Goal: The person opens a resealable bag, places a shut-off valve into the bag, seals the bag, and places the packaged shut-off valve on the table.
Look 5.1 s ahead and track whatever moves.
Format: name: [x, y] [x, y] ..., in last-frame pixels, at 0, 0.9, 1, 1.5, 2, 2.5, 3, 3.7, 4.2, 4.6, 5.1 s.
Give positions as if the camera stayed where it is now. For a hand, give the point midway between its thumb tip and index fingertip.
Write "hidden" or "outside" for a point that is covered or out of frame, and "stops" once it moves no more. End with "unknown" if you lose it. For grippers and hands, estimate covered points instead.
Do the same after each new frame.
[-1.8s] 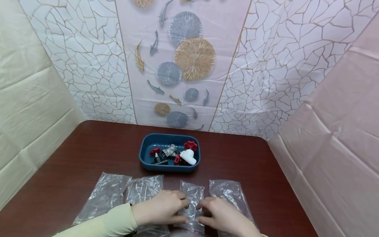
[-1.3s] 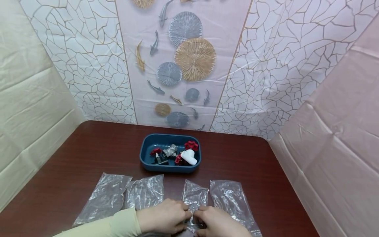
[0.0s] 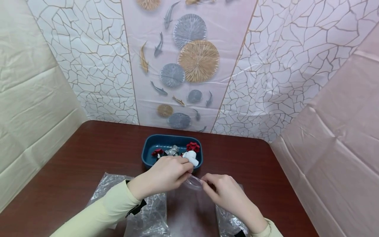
small clear resealable bag: [193, 182] [194, 178] [194, 178] [197, 176] [198, 177] [201, 177] [199, 175] [205, 175] [205, 177] [204, 179] [205, 181]
left hand: [194, 174] [195, 174] [195, 174] [194, 180] [192, 181] [192, 183] [193, 178] [180, 155] [179, 155] [186, 151] [191, 152]
right hand: [205, 182] [204, 176] [203, 177] [205, 172] [212, 169] [214, 168] [210, 167] [216, 167] [216, 170] [215, 171] [215, 174]

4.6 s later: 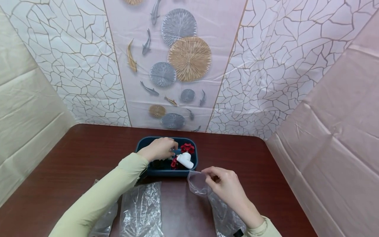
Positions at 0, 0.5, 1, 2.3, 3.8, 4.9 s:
right hand: [209, 174] [210, 177] [209, 179] [210, 181] stops

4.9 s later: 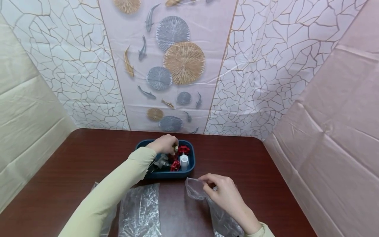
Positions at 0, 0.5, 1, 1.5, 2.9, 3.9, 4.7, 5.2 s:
small clear resealable bag: [195, 189] [195, 188] [193, 187] [193, 187] [193, 191] [190, 198] stops
brass shut-off valve with red handwheel: [174, 151] [173, 136] [181, 143] [188, 167] [191, 193] [190, 200] [189, 197] [191, 196]
left hand: [181, 150] [179, 136] [187, 143] [193, 168] [196, 194] [194, 197] [189, 190] [189, 189]
right hand: [206, 181] [205, 179] [203, 179] [202, 179] [199, 178] [196, 187] [197, 189] [202, 192]

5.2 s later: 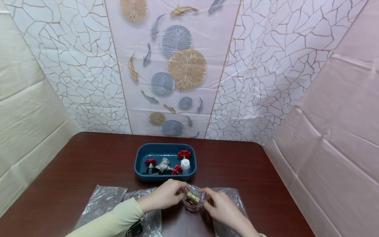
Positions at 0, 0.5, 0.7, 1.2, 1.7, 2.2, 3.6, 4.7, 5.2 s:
left hand: [191, 192] [191, 187] [191, 184] [192, 179] [191, 185] [188, 184] [184, 186] [187, 188] [187, 189]
right hand: [203, 195] [205, 192] [205, 190] [209, 183] [208, 186] [202, 189] [207, 192] [189, 188] [190, 191]

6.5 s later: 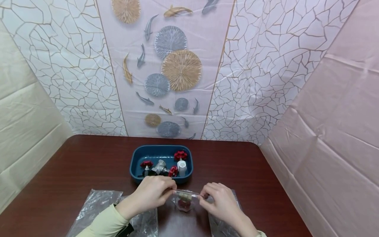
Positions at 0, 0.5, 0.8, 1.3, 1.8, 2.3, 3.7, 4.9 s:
small clear resealable bag: [185, 201] [185, 201] [185, 200] [188, 201] [191, 200] [191, 198] stops
left hand: [180, 191] [179, 190] [179, 190] [185, 197] [189, 196] [181, 182] [75, 200] outside
right hand: [205, 197] [205, 197] [203, 198] [193, 198] [198, 197] [207, 189] [113, 207] [100, 236]

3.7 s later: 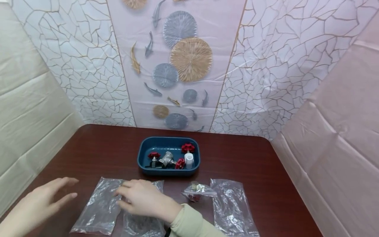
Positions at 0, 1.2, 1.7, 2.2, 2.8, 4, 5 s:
medium clear resealable bag: [101, 206] [103, 203] [102, 190] [127, 177] [134, 175] [134, 175] [130, 177]
left hand: [85, 189] [90, 226] [101, 194] [132, 175] [143, 167] [138, 163] [140, 165]
right hand: [121, 197] [109, 224] [114, 190] [138, 169] [145, 173] [161, 165] [153, 164]

